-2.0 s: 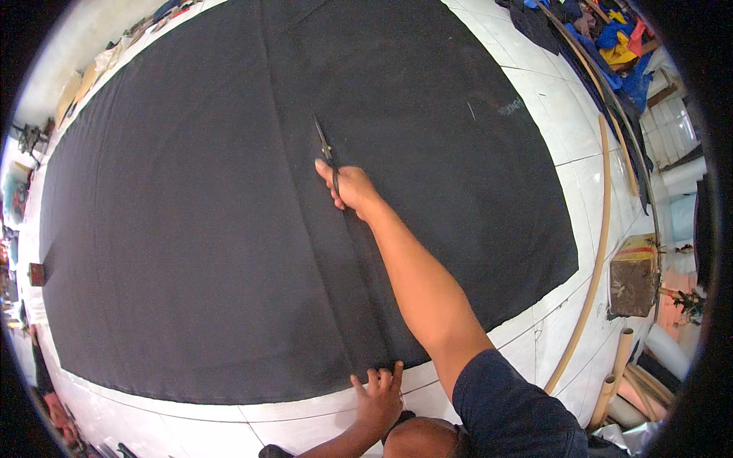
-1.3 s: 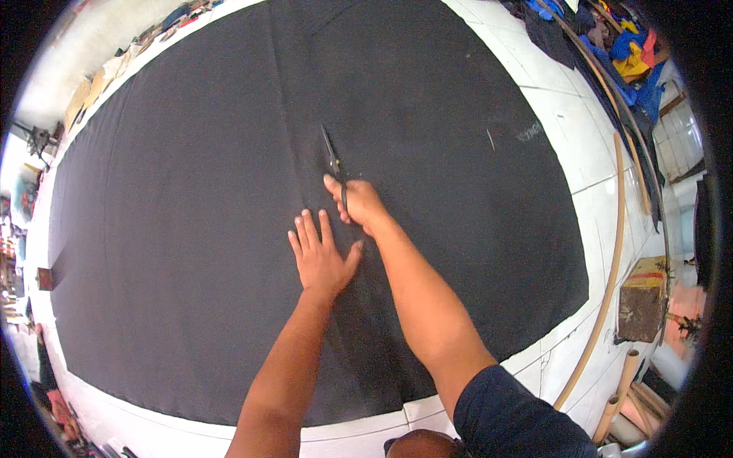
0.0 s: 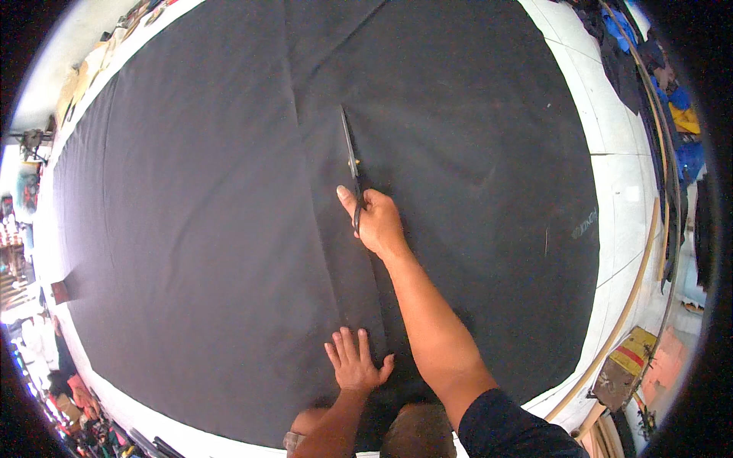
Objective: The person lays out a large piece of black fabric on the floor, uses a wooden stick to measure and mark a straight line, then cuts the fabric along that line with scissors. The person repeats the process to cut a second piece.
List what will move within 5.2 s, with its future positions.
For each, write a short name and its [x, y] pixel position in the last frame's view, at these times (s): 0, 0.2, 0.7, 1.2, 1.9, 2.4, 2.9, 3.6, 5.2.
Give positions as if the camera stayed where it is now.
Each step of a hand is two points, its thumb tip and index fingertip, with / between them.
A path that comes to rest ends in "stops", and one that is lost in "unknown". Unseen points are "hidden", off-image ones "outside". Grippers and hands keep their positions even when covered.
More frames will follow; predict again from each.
black-handled scissors: [354, 166] [344, 111] [345, 78] [320, 35] outside outside outside outside [562, 341]
left hand: [390, 355]/[361, 330] [391, 356]/[363, 333] [318, 177]/[294, 162] [314, 112]/[281, 94] [318, 118]/[284, 100] [319, 123]/[283, 104] [320, 125]/[285, 107] [323, 128]/[288, 112] [258, 352]/[247, 329]
right hand: [339, 190]/[353, 213] [323, 129]/[349, 158] [330, 104]/[347, 131] [331, 127]/[351, 147] [319, 35]/[335, 62] [313, 14]/[328, 36] outside/[318, 11] outside [471, 292]/[495, 290]

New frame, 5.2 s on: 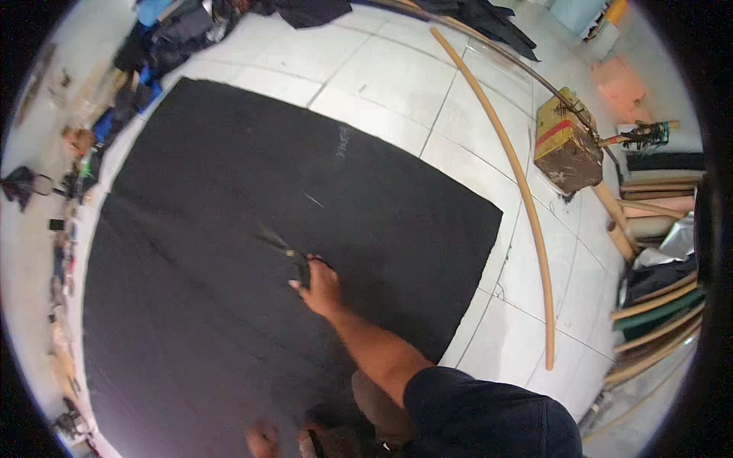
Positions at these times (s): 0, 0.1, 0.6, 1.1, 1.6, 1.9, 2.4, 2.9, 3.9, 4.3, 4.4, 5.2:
black-handled scissors: [293, 255] [300, 255] [516, 315] [511, 336] stops
narrow piece of black fabric: [298, 212] [298, 212] [298, 212] [298, 212] [285, 217] [252, 204] hidden hidden hidden hidden hidden hidden
left hand: [245, 410]/[236, 405] [283, 440]/[272, 436] outside outside outside outside outside unknown
right hand: [285, 277]/[304, 256] [298, 282]/[313, 265] [490, 313]/[500, 301] [464, 309]/[467, 294] [433, 284]/[439, 279] [531, 186]/[526, 189] unknown

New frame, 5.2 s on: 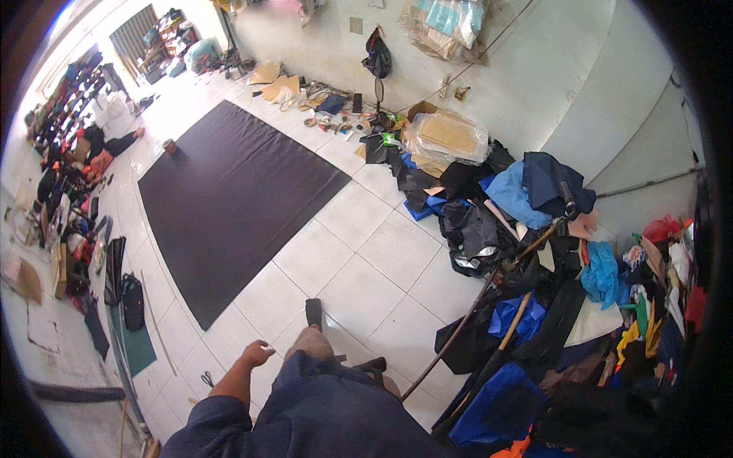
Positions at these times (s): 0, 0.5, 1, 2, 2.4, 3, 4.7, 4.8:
left hand: [271, 353]/[260, 347] [295, 315]/[288, 308] [240, 337]/[234, 338] [220, 318]/[222, 325] [277, 358]/[277, 364] [202, 318]/[206, 320] [222, 320]/[226, 324] [221, 319]/[226, 323]
right hand: [446, 400]/[455, 400] [418, 387]/[421, 387] [455, 338]/[453, 344] [372, 249]/[378, 252] [310, 198]/[315, 196] [266, 211]/[272, 210] [113, 135]/[104, 118] [111, 135]/[103, 116]

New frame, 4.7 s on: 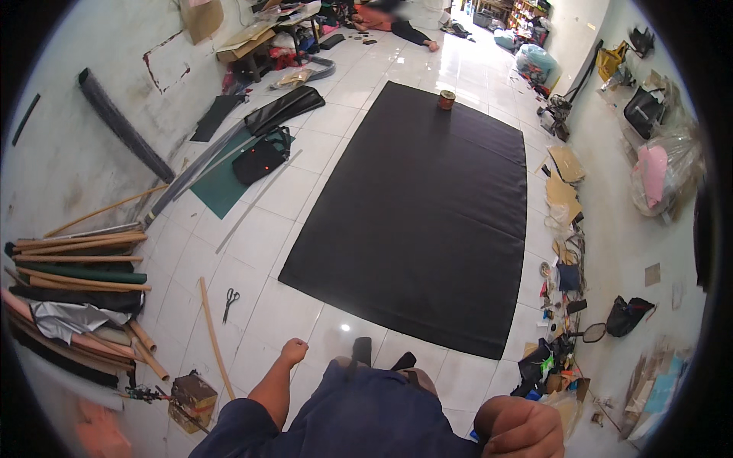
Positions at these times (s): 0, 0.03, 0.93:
right hand: outside outside [647, 397]/[679, 146]

